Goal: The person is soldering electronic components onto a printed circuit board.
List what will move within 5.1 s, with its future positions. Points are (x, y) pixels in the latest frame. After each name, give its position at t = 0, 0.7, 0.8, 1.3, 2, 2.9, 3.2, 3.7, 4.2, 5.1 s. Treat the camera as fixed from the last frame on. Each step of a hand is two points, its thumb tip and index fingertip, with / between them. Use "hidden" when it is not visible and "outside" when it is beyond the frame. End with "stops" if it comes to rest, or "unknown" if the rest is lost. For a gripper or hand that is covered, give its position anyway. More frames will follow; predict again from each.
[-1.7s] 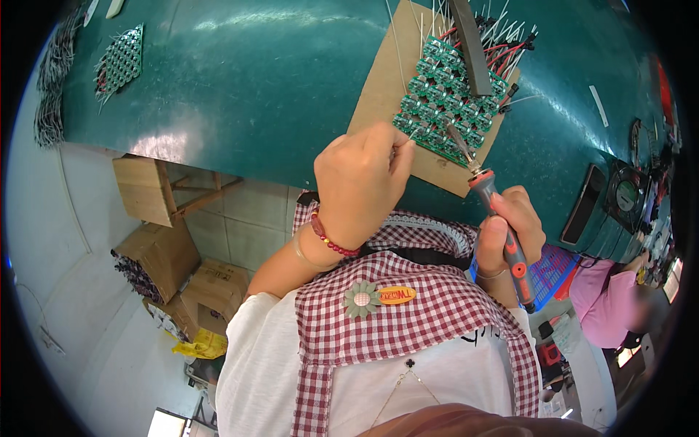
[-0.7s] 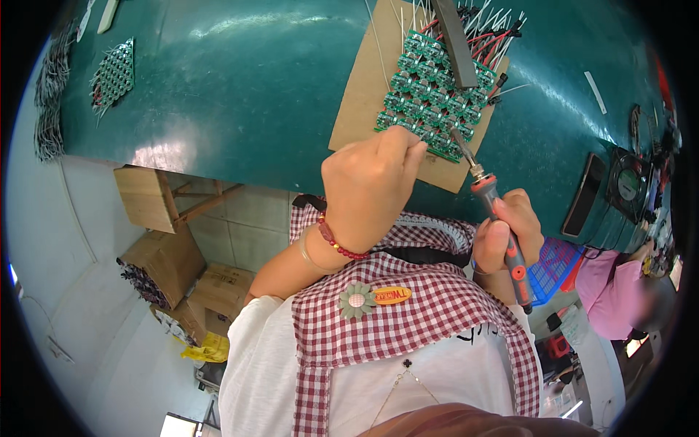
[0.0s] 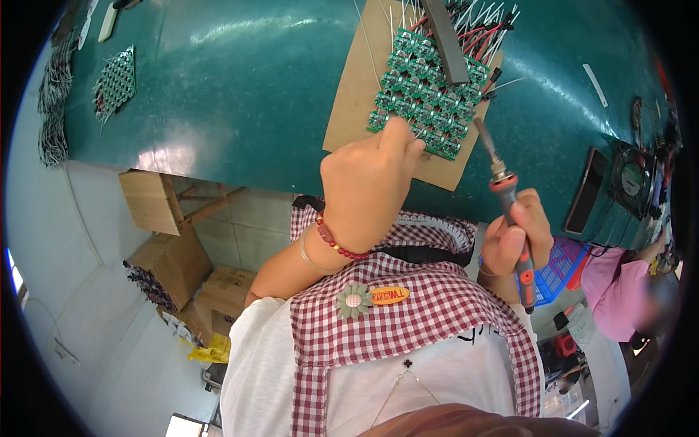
gray and red soldering iron: (509, 205) (508, 198) (504, 196) (500, 193) (536, 178) (492, 203) (515, 207) (543, 158) (542, 141) (530, 129)
thin solder wire: (422, 133) (418, 131) (420, 131) (427, 129) (427, 151) (434, 143) (429, 147) (451, 132) (455, 126) (440, 116)
left hand: (418, 143)/(400, 148) (413, 139)/(399, 145) (412, 140)/(398, 145) (421, 137)/(406, 141) (407, 160)/(404, 164) (412, 149)/(410, 158) (408, 149)/(408, 158) (434, 134)/(431, 145) (438, 129)/(432, 139) (427, 119)/(420, 129)
right hand: (509, 228)/(512, 203) (505, 213)/(507, 195) (508, 213)/(511, 197) (502, 210)/(508, 188) (519, 207)/(534, 186) (491, 217)/(495, 198) (519, 226)/(521, 205) (557, 165)/(550, 153) (555, 149)/(546, 140) (543, 133)/(533, 126)

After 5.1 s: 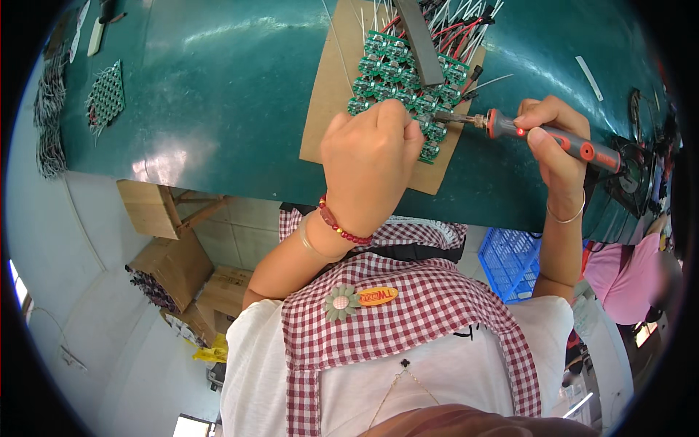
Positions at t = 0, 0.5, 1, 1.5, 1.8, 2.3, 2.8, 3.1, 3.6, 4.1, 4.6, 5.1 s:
gray and red soldering iron: (518, 130) (522, 130) (504, 130) (504, 129) (511, 131) (477, 122) (520, 115) (494, 114) (488, 114) (489, 115) (490, 108) (473, 104)
thin solder wire: (422, 118) hidden hidden hidden hidden (454, 175) (367, 132) (372, 129) (373, 130) (376, 128) (357, 122) (364, 116)
left hand: (409, 121)/(400, 133) (395, 122)/(383, 130) (395, 115)/(383, 125) (398, 117)/(387, 127) (398, 121)/(381, 130) (441, 179)/(427, 181) (355, 143)/(343, 153) (359, 145)/(344, 159) (364, 144)/(348, 158) (362, 140)/(351, 150) (348, 136)/(332, 149) (352, 127)/(340, 138)
right hand: (531, 134)/(521, 126) (538, 139)/(528, 127) (517, 138)/(510, 127) (517, 134)/(510, 125) (527, 140)/(520, 130) (466, 191)/(477, 140) (551, 146)/(535, 113) (508, 121)/(496, 107) (503, 123)/(492, 111) (502, 124)/(493, 112) (504, 118)/(494, 104) (486, 113)/(476, 101)

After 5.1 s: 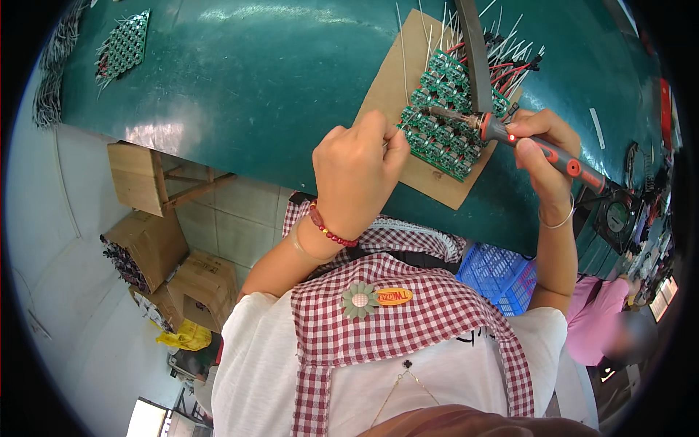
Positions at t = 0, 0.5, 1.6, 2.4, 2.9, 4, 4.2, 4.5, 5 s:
gray and red soldering iron: (509, 135) (510, 136) (484, 175) (481, 195) (493, 200) (499, 202) (492, 201) (486, 199) (511, 195)
thin solder wire: (407, 125) (406, 124) (403, 111) (423, 121) (422, 122) (429, 129) (439, 127) (455, 155) (481, 213)
left hand: (391, 132)/(380, 141) (390, 129)/(380, 139) (392, 122)/(378, 126) (408, 126)/(397, 133) (407, 128)/(396, 132) (415, 136)/(411, 133) (420, 129)/(419, 129) (428, 126)/(425, 126) (472, 220)/(457, 183)
right hand: (520, 146)/(511, 134) (521, 147)/(514, 134) (475, 184)/(487, 167) (474, 202)/(491, 193) (485, 207)/(503, 195) (495, 209)/(510, 198) (487, 208)/(502, 197) (480, 206)/(491, 199) (475, 218)/(508, 200)

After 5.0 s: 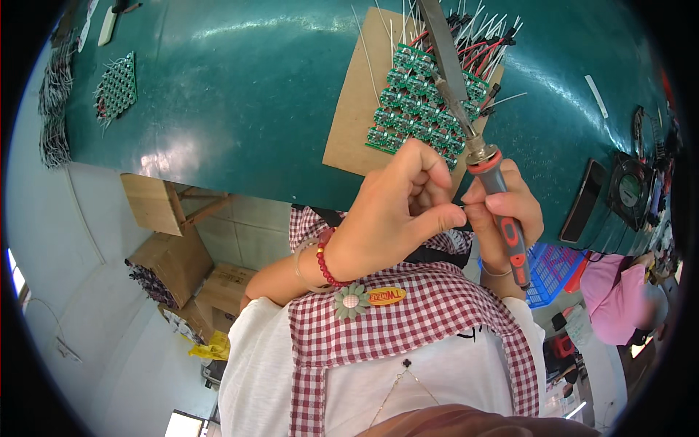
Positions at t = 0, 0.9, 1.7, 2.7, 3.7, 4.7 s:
gray and red soldering iron: (494, 184) (489, 197) (501, 205) (511, 202) (546, 144) (550, 138)
thin solder wire: (464, 205) (412, 139) (434, 143) (439, 142) (459, 126) (457, 119)
left hand: (457, 213)/(436, 177) (394, 149)/(385, 154) (421, 154)/(410, 158) (420, 146)/(413, 152) (439, 132)/(434, 138) (441, 122)/(436, 126)
right hand: (459, 211)/(488, 190) (484, 205)/(486, 197) (502, 216)/(502, 205) (509, 212)/(509, 203) (554, 148)/(549, 139) (558, 143)/(552, 134)

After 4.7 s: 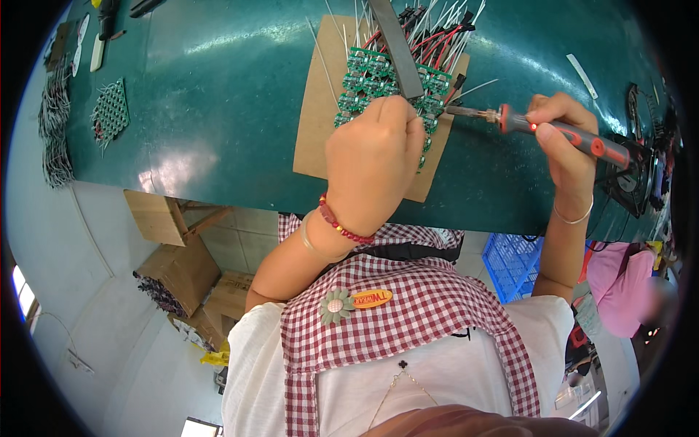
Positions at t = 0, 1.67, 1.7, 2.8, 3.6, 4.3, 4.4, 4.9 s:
gray and red soldering iron: (529, 126) (513, 126) (517, 127) (494, 178) (481, 151) (483, 155) (488, 163) (456, 150)
thin solder wire: (427, 115) hidden hidden (382, 111) hidden hidden hidden (431, 187)
left hand: (411, 120)/(404, 124) (401, 113)/(391, 120) (402, 114)/(391, 121) (369, 123)/(361, 124) (384, 109)/(374, 111) (386, 103)/(378, 107) (383, 105)/(371, 109) (423, 192)/(412, 189)
right hand: (538, 130)/(531, 121) (522, 135)/(517, 122) (525, 136)/(521, 123) (487, 191)/(499, 172) (481, 170)/(480, 147) (482, 174)/(484, 153) (482, 181)/(488, 160) (432, 188)/(442, 161)

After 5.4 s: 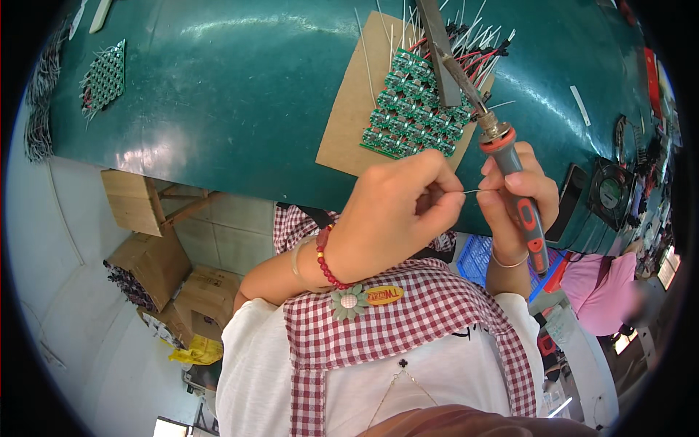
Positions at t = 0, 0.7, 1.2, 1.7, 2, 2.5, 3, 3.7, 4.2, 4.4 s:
gray and red soldering iron: (508, 163) (503, 148) (497, 135) (499, 132) (503, 136) (520, 137) (490, 126) (497, 124) (512, 125) (504, 134)
thin solder wire: (471, 191) (396, 123) (396, 117) (386, 112) (400, 118) (384, 110) (385, 108) (387, 105) (377, 97) (374, 96)
left hand: (455, 195)/(445, 193) (375, 131)/(367, 137) (383, 127)/(372, 134) (375, 124)/(362, 129) (385, 128)/(376, 133) (367, 119)/(359, 125) (372, 120)/(362, 126) (376, 118)/(365, 121) (366, 108)/(356, 113) (360, 105)/(350, 109)
right hand: (475, 194)/(507, 177) (506, 159)/(503, 139) (502, 150)/(494, 131) (506, 143)/(500, 124) (509, 143)/(503, 124) (527, 151)/(522, 131) (498, 134)/(489, 117) (505, 132)/(497, 116) (514, 134)/(505, 115) (500, 158)/(504, 132)

